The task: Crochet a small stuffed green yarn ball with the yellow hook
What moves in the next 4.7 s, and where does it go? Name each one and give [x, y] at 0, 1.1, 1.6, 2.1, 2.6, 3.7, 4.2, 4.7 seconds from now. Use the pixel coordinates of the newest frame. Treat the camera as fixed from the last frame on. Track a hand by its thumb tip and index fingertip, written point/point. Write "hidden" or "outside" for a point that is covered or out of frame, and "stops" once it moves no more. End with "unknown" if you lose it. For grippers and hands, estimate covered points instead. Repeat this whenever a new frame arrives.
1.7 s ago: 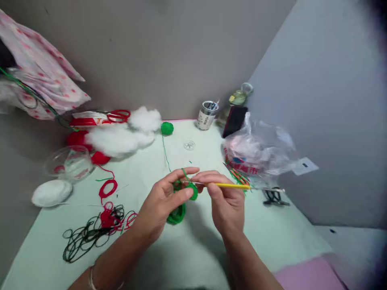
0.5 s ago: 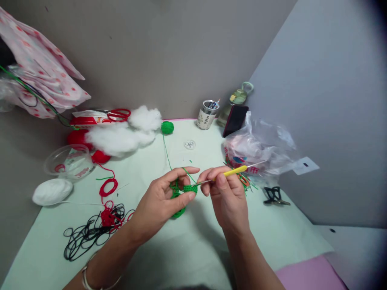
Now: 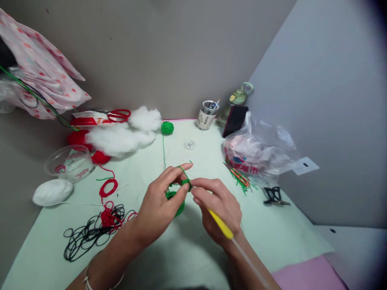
yellow-handled crochet hook: [221, 225] [234, 172] [231, 175] [233, 170] [220, 223] [230, 188] [236, 176] [224, 210]
small green crochet piece: [186, 185] [192, 194] [192, 190] [188, 188] [188, 193] [194, 192] [183, 190] [177, 189]
left hand: [191, 184]/[194, 169] [196, 188]/[201, 170] [199, 191]/[197, 169] [197, 189]/[196, 168] [194, 182]/[197, 167] [199, 189]/[198, 169] [195, 189]/[194, 170] [186, 186]/[194, 176]
right hand: [196, 196]/[185, 190] [216, 176]/[207, 181] [211, 176]/[201, 178] [219, 171]/[210, 178] [199, 193]/[189, 188] [204, 180]/[196, 182] [215, 178]/[205, 182] [197, 196]/[187, 195]

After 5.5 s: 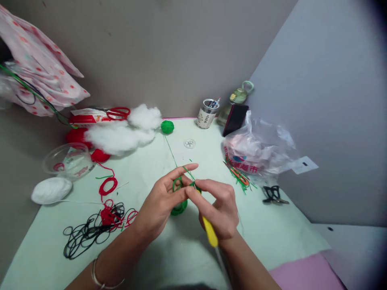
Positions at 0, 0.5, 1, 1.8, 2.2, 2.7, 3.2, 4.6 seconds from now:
yellow-handled crochet hook: [209, 230] [239, 177] [232, 169] [230, 180] [233, 171] [230, 215] [220, 220] [244, 193]
small green crochet piece: [191, 187] [192, 189] [186, 191] [196, 191] [189, 189] [179, 188] [184, 185] [187, 188]
left hand: [198, 185]/[197, 166] [196, 187]/[196, 167] [189, 190]/[198, 170] [200, 190]/[193, 158] [197, 189]/[192, 160] [189, 184]/[192, 161] [193, 183]/[192, 164] [192, 178]/[198, 170]
right hand: [194, 193]/[184, 189] [218, 176]/[209, 180] [220, 169]/[212, 176] [206, 180]/[201, 181] [216, 173]/[208, 178] [200, 195]/[191, 195] [197, 192]/[188, 189] [213, 184]/[206, 180]

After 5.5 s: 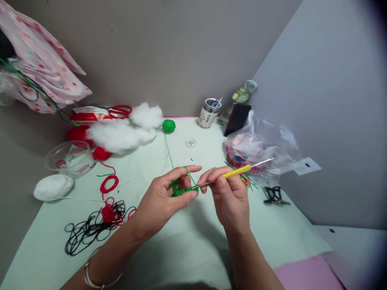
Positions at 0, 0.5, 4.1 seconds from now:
yellow-handled crochet hook: [236, 172] [210, 229] [162, 191]
small green crochet piece: [190, 190] [192, 185] [127, 195]
left hand: [198, 191]/[201, 170] [200, 186]/[198, 163] [133, 179]/[135, 181]
right hand: [218, 176]/[210, 182] [198, 193]/[186, 191] unknown

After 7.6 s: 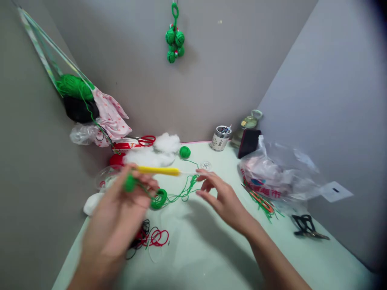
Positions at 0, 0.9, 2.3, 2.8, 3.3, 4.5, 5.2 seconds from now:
yellow-handled crochet hook: hidden [226, 211] [241, 202] [242, 203] [245, 213] [228, 242] [246, 204]
small green crochet piece: hidden [201, 209] [235, 218] [228, 218] [215, 210] [205, 209] [212, 218]
right hand: [200, 191]/[196, 172] [205, 208]/[208, 204] [236, 203]/[232, 209] [230, 207]/[227, 208] [222, 206]/[222, 204] [213, 215]/[206, 204] [229, 203]/[222, 205]

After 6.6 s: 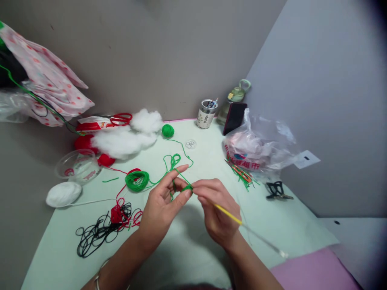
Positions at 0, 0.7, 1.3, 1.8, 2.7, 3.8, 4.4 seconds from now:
yellow-handled crochet hook: [227, 213] [234, 183] [236, 183] [227, 177] [231, 215] [236, 188] [230, 213]
small green crochet piece: [187, 189] [184, 191] [183, 192] [192, 199] [183, 192] [186, 194] [183, 189]
left hand: [193, 187]/[187, 167] [186, 185]/[189, 167] [188, 182]/[195, 174] [194, 198]/[197, 174] [189, 192]/[191, 171] [191, 191]/[191, 171] [188, 188]/[188, 169]
right hand: [199, 195]/[188, 193] [215, 182]/[204, 186] [211, 183]/[202, 184] [213, 179]/[206, 185] [203, 202]/[191, 201] [214, 188]/[204, 191] [199, 198]/[189, 198]

